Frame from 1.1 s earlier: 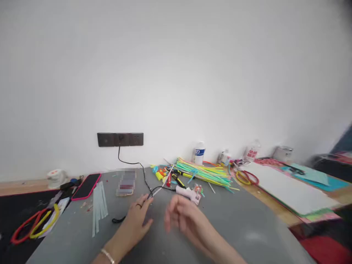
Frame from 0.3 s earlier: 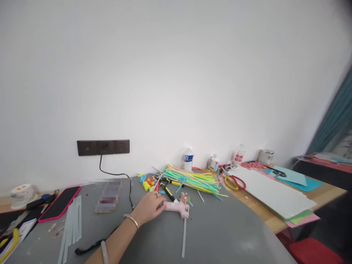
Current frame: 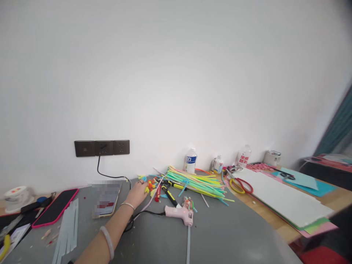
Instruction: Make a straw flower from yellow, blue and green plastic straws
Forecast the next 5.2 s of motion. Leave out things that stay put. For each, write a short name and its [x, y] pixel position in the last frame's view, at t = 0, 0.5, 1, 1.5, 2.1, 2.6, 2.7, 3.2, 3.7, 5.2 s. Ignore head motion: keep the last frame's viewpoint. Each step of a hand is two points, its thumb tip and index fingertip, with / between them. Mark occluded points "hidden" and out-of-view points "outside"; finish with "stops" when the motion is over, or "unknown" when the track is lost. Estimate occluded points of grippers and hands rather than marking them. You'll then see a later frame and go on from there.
folded yellow straw piece: [146, 190] [147, 204] [138, 227] [134, 218] [125, 216] [127, 216] [127, 218] [129, 217] [138, 226] [136, 221]
left hand: [145, 192]/[149, 188] [147, 209]/[149, 201] [142, 240]/[143, 212] [142, 218]/[147, 207] [129, 215]/[138, 216] [132, 222]/[142, 213] [132, 223]/[141, 216] [132, 214]/[138, 216] [141, 223]/[147, 228] [139, 214]/[146, 221]

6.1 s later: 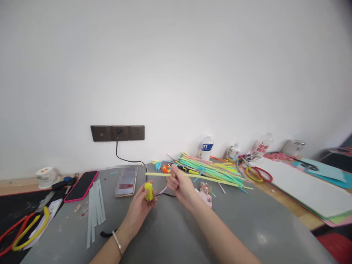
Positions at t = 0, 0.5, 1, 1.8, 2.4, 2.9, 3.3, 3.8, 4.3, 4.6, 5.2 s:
long yellow straw: [173, 175] [179, 190] [181, 195] [180, 184] [185, 187] [183, 186] [182, 185] [179, 185] [184, 187] [186, 195] [180, 188]
left hand: [151, 188]/[153, 182] [143, 183]/[146, 180] [142, 184]/[148, 187] [149, 187]/[151, 184] [146, 185]/[149, 182] [148, 186]/[148, 186] [148, 188]/[144, 191] [148, 187]/[147, 189] [150, 189]/[148, 183] [151, 190]/[150, 183] [148, 185]/[148, 180]
right hand: [172, 165]/[173, 177] [151, 185]/[154, 187] [149, 190]/[151, 189] [155, 182]/[156, 186] [155, 182]/[156, 185] [154, 184]/[156, 186] [154, 186]/[156, 188] [151, 192]/[148, 188] [153, 183]/[153, 184] [151, 185]/[154, 185] [156, 181]/[156, 185]

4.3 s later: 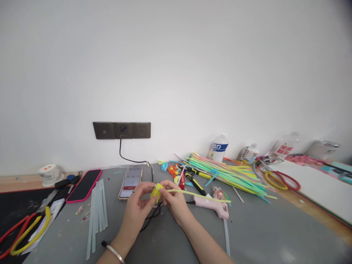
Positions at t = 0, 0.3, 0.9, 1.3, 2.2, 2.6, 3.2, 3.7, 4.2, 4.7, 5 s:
folded yellow straw piece: [156, 193] [156, 192] [154, 194] [155, 195] [153, 191] [152, 191] [151, 191] [150, 188] stops
long yellow straw: [197, 195] [200, 204] [192, 196] [191, 192] [189, 191] [191, 193] [187, 191] [187, 191] [187, 190] [191, 198] [191, 200]
left hand: [157, 195]/[154, 187] [158, 196]/[157, 187] [154, 191]/[155, 184] [156, 192]/[158, 188] [155, 190]/[151, 179] [153, 190]/[152, 184] [152, 189]/[150, 183] [152, 189]/[148, 183] stops

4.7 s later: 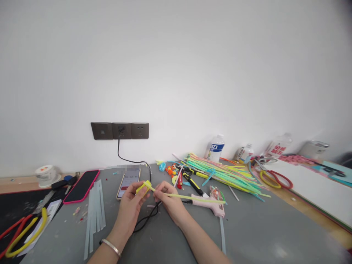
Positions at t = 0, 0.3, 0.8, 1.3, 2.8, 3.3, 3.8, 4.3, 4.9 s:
folded yellow straw piece: [144, 188] [146, 189] [147, 192] [154, 198] [154, 196] [151, 195] [153, 195] [154, 196] [163, 220]
long yellow straw: [188, 197] [188, 199] [188, 159] hidden hidden hidden hidden hidden hidden
long pale pink straw: hidden hidden hidden hidden hidden hidden hidden [183, 141] [191, 143]
left hand: [146, 187]/[144, 184] [148, 187]/[145, 182] [147, 186]/[149, 187] [157, 196]/[153, 195] [157, 196]/[153, 192] [156, 194]/[152, 190] [157, 195]/[155, 189] [157, 195]/[156, 189] [162, 219]/[164, 188]
right hand: [155, 191]/[158, 194] [155, 192]/[157, 193] [178, 161]/[173, 168] [197, 162]/[199, 165] [200, 165]/[202, 163] [187, 164]/[187, 161] [179, 160]/[181, 157] [181, 140]/[181, 141] [195, 117]/[196, 126]

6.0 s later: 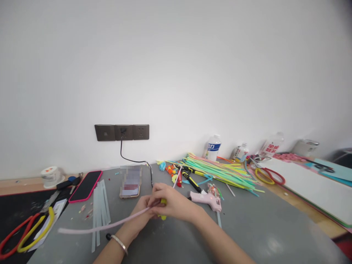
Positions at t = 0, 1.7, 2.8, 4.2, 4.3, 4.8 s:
folded yellow straw piece: [163, 209] [158, 196] [146, 184] [151, 187] [151, 188] [156, 192]
folded blue straw piece: [162, 166] [162, 166] [162, 191] [160, 199] [160, 200] [164, 206]
long pale pink straw: [110, 225] hidden [174, 192] [174, 171] stops
left hand: [168, 208]/[166, 206] [160, 191]/[155, 182] [147, 182]/[147, 182] [157, 190]/[157, 184] [158, 191]/[158, 184] [163, 196]/[164, 190]

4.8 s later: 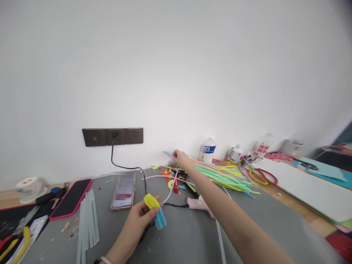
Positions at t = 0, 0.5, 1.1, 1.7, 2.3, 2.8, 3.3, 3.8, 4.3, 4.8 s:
folded yellow straw piece: [151, 202] [156, 208] [158, 210] [157, 208] [157, 208] [157, 208] [157, 207] [159, 210] [158, 211] [157, 205]
folded blue straw piece: [159, 219] [162, 232] stops
long blue straw: [175, 156] [178, 147] hidden hidden hidden hidden [207, 134] [182, 190] [158, 180] [163, 189]
left hand: [159, 207]/[159, 199] [165, 215]/[165, 205] [165, 217]/[166, 208] [164, 216]/[165, 208] [164, 215]/[165, 207] [163, 215]/[165, 207] [163, 215]/[165, 208] [165, 218]/[164, 218] [162, 217]/[159, 221] [138, 191]/[139, 192]
right hand: [172, 156]/[172, 155] [176, 143]/[174, 144] [188, 165]/[188, 160] [188, 154]/[189, 157] [194, 161]/[195, 160] [197, 160]/[198, 161] [203, 133]/[200, 135] [188, 147]/[191, 165] [168, 175]/[167, 181] [171, 178]/[170, 190]

